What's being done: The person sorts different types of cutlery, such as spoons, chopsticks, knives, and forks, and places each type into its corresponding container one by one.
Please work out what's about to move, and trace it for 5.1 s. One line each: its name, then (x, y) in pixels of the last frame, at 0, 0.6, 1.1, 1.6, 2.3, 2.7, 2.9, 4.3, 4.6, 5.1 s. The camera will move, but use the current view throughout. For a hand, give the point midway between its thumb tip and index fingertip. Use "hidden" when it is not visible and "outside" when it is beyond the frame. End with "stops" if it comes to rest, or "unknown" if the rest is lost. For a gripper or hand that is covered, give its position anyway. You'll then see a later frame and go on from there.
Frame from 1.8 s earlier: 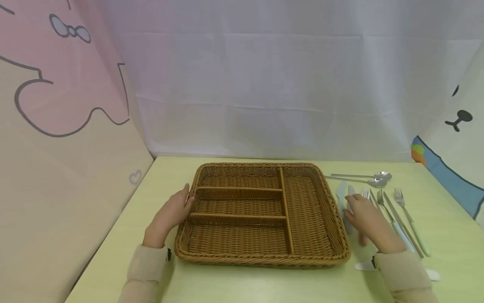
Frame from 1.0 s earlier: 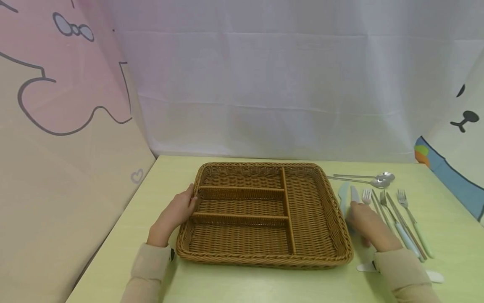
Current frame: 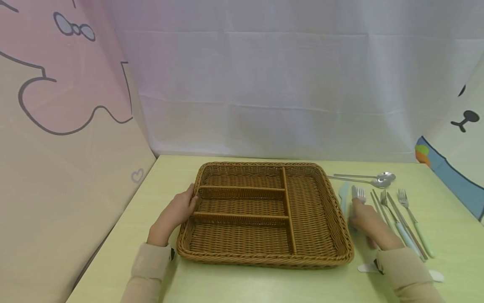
lavender plastic knife: (358, 211) (359, 208) (353, 202) (340, 197) (321, 205) (318, 211) stops
right hand: (355, 211) (355, 206) (347, 201) (337, 197) (319, 208) (315, 214) (314, 217) (314, 215) (315, 211) (321, 204)

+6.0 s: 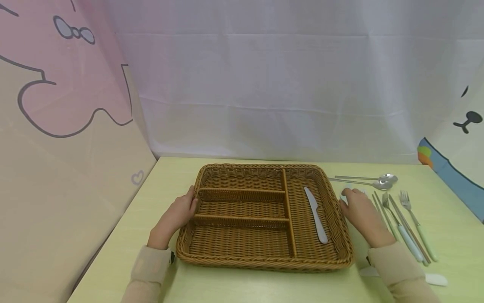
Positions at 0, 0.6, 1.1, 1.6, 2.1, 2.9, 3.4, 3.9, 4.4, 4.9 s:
mint green plastic knife: (346, 210) (346, 210) (346, 210) (347, 210) (347, 207) (351, 197) (341, 192) (326, 196) (314, 206) (311, 212)
right hand: (342, 198) (342, 204) (342, 209) (338, 206) (339, 209) (348, 198) (337, 196) (321, 200) (310, 210) (308, 215)

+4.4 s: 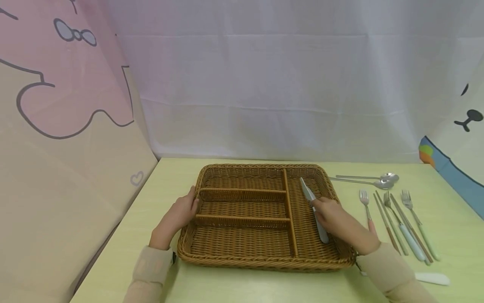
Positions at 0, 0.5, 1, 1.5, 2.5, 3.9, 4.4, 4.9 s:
mint green plastic knife: (315, 205) (312, 212) (307, 215) stops
right hand: (311, 209) (309, 214) (306, 218) (306, 217) (324, 204) (365, 210) (370, 218) (371, 224)

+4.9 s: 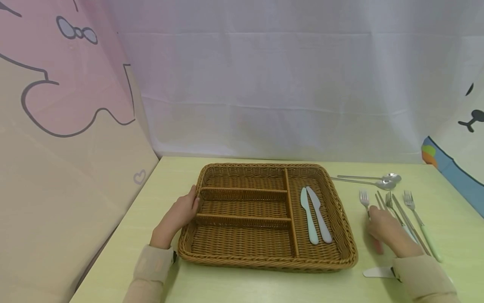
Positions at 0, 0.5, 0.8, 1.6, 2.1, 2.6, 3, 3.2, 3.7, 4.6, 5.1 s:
pink-handled fork: (371, 221) (372, 220) (372, 217) (364, 203) (343, 200) (313, 199) (287, 210) (275, 219) (259, 235) (255, 247) (253, 249)
right hand: (373, 225) (371, 222) (370, 219) (362, 205) (345, 201) (315, 203) (292, 213) (281, 223) (266, 238) (263, 257) (263, 259)

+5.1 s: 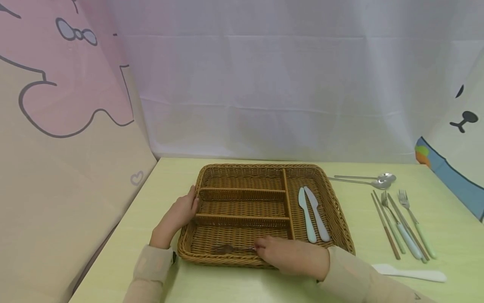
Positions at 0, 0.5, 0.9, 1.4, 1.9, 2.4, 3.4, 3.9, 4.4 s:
right hand: (262, 257) (265, 252) (277, 239) (303, 215) (334, 206) (359, 211) (384, 228) unknown

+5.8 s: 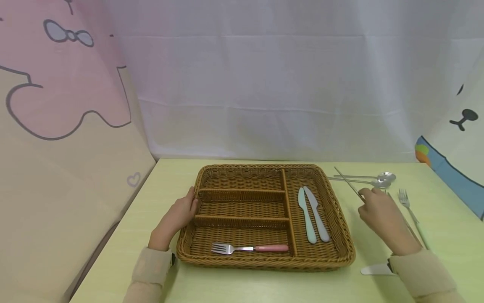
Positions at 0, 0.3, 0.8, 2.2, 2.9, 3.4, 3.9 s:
brown-handled metal chopstick: (361, 198) (350, 196) (321, 193) (269, 204) (256, 214) hidden hidden
right hand: (363, 201) (350, 196) (322, 195) (271, 208) (261, 215) unknown

